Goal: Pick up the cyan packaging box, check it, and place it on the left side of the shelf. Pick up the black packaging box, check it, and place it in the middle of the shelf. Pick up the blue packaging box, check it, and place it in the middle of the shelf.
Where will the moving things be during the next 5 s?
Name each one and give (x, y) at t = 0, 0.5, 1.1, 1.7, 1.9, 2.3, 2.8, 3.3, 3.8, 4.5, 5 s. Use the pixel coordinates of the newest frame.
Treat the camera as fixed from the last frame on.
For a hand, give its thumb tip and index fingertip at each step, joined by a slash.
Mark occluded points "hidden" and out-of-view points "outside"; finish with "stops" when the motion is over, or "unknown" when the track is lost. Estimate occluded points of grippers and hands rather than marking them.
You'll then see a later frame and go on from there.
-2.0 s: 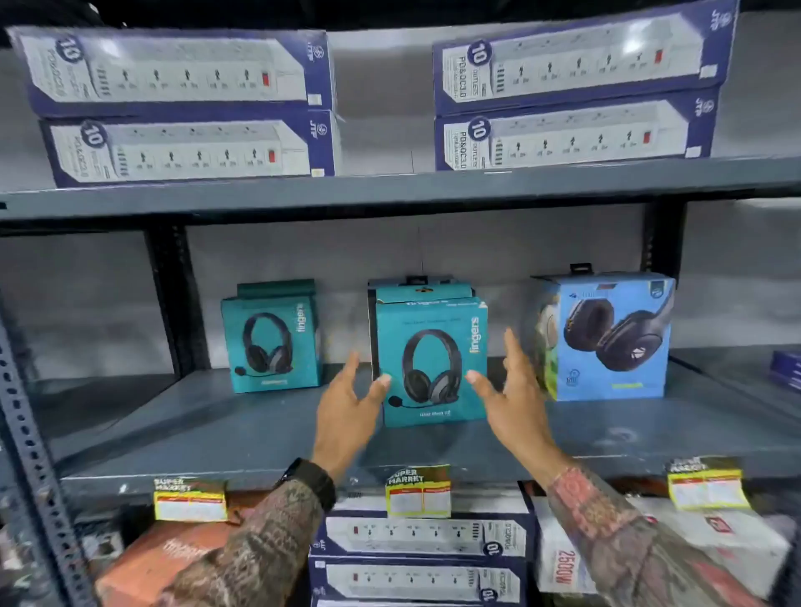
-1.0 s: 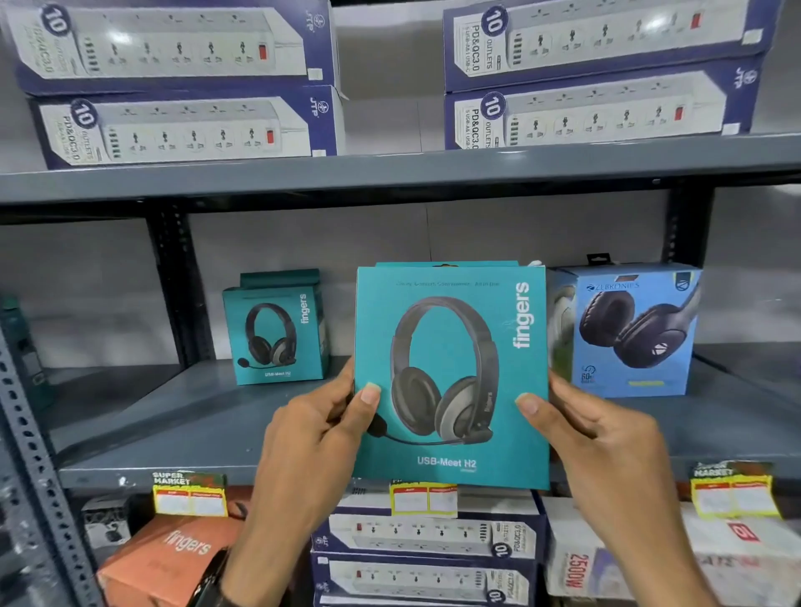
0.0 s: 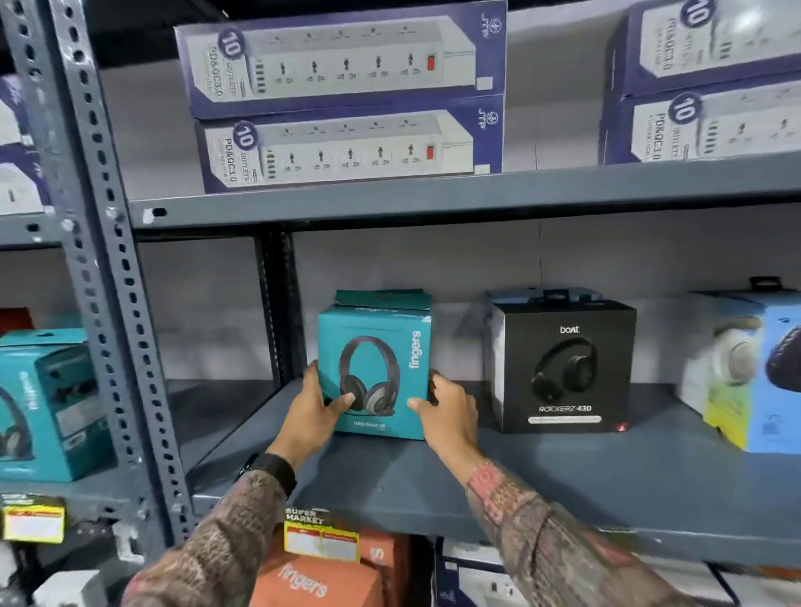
cyan Fingers headset box: (374, 372) (326, 329) stops
black boAt headphone box: (563, 367) (563, 367) (557, 368) (612, 386) (696, 413) (629, 408) (431, 414) (421, 415) stops
blue Zebronics headphone box: (763, 373) (763, 373) (763, 373) (763, 373) (763, 373) (763, 373) (763, 373) (763, 373) (758, 374) (764, 381) (788, 434)
left hand: (348, 397)/(328, 362) (321, 386)/(289, 362) (534, 390)/(501, 350) (546, 396)/(526, 351) (608, 429)/(560, 370) (551, 428)/(513, 376) (381, 455)/(363, 410) (388, 456)/(374, 422) outside/(762, 356) outside/(774, 354) outside/(776, 402)
right hand: (411, 402)/(412, 385) (447, 397)/(464, 355) (617, 383)/(641, 351) (713, 412)/(738, 366) outside (757, 445)/(769, 389) (498, 436)/(501, 403) (570, 425)/(585, 387) outside outside outside

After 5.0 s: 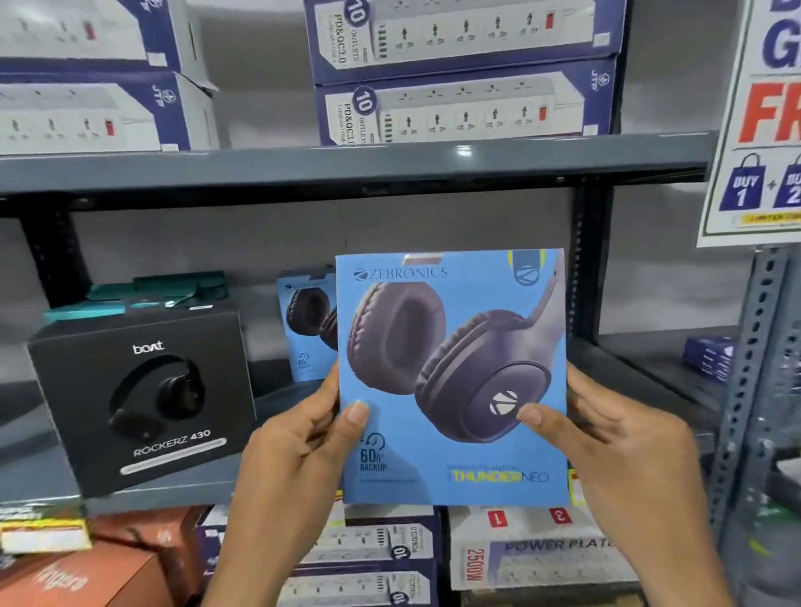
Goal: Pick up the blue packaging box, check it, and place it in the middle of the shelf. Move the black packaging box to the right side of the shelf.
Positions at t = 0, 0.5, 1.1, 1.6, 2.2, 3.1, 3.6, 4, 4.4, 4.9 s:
black boAt headphone box: (148, 398) (148, 398) (148, 398) (148, 398) (167, 393) (527, 334) (524, 341) (521, 333) (532, 343) (543, 357)
blue Zebronics headphone box: (452, 377) (369, 356) (332, 344) stops
black boAt headphone box: (488, 315) (488, 315) (488, 315) (488, 315) (488, 315) (488, 315) (502, 270) (498, 268) (506, 271) (515, 276)
left hand: (366, 398)/(358, 352) (304, 379)/(313, 348) (311, 367)/(291, 344) (169, 436)/(163, 405) (92, 445)/(68, 391) (487, 360)/(475, 321) (447, 314)/(492, 324) (450, 309)/(490, 318) (467, 319)/(492, 337) (469, 339)/(484, 350)
right hand: (528, 413)/(544, 347) (411, 374)/(422, 338) (366, 364)/(380, 365) (282, 389)/(282, 367) (229, 409)/(243, 361) (570, 355)/(585, 326) (590, 298)/(555, 319) (575, 303)/(554, 323) (588, 330)/(572, 332) (603, 347)/(585, 344)

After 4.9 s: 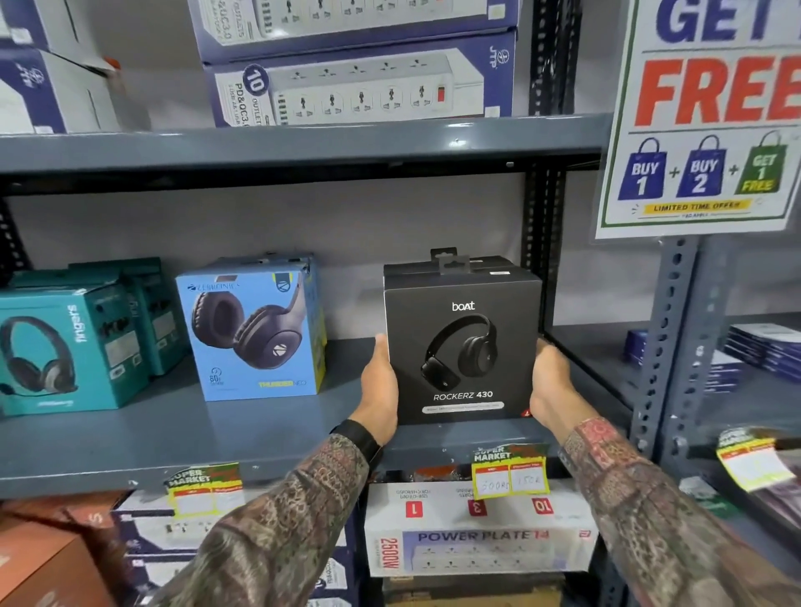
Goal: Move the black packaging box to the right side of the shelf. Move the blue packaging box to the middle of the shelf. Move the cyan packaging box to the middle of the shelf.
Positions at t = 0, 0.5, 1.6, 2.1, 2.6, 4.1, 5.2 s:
cyan Fingers headset box: (65, 348) (65, 348) (65, 348) (65, 348) (65, 348) (65, 348) (118, 348)
blue Zebronics headphone box: (249, 333) (249, 333) (265, 335) (254, 360) (251, 359) (250, 360) (262, 358)
cyan Fingers headset box: (148, 315) (148, 315) (148, 315) (148, 315) (148, 315) (148, 315) (114, 271)
black boAt headphone box: (451, 265) (419, 307) (419, 307) (419, 307) (419, 307) (419, 307) hidden
blue Zebronics headphone box: (273, 260) (273, 260) (268, 261) (261, 270) (250, 271) (192, 328) (192, 328)
left hand: (382, 330)/(406, 341) (243, 357)/(254, 347) (182, 315)/(225, 331) (152, 343)/(201, 364) (138, 342)/(183, 365) (176, 416)/(165, 362) (22, 333)/(50, 343)
right hand: (526, 340)/(509, 337) (390, 390)/(369, 399) (313, 310)/(289, 332) (310, 333)/(284, 351) (318, 333)/(319, 350) (282, 391)/(309, 369) (143, 317)/(86, 338)

